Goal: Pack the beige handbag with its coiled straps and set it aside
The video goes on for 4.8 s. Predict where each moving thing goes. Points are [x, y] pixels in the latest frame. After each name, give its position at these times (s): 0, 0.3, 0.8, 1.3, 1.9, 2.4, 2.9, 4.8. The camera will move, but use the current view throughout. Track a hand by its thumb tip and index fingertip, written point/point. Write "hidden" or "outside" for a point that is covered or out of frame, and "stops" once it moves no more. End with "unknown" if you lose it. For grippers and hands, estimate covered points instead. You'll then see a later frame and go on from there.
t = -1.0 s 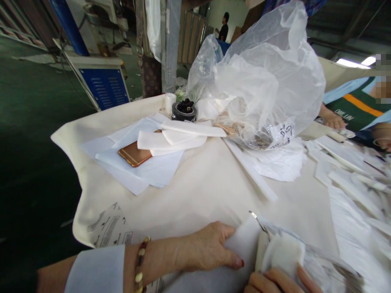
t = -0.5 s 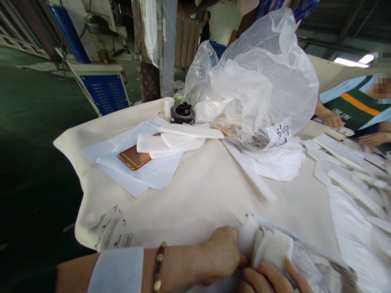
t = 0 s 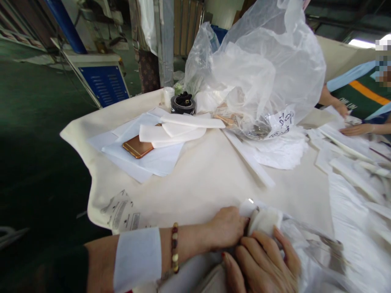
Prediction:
beige handbag with coiled straps: hidden [270, 286] [261, 283] [259, 281] outside outside outside [371, 200]
white foam strip: [205, 265] [205, 261] [206, 258] [209, 254] [219, 247] [218, 252] [217, 257] hidden
left hand: [251, 224]/[249, 236] [256, 206]/[257, 233] [236, 209]/[239, 228] [190, 283]/[184, 290] [214, 276]/[208, 271] unknown

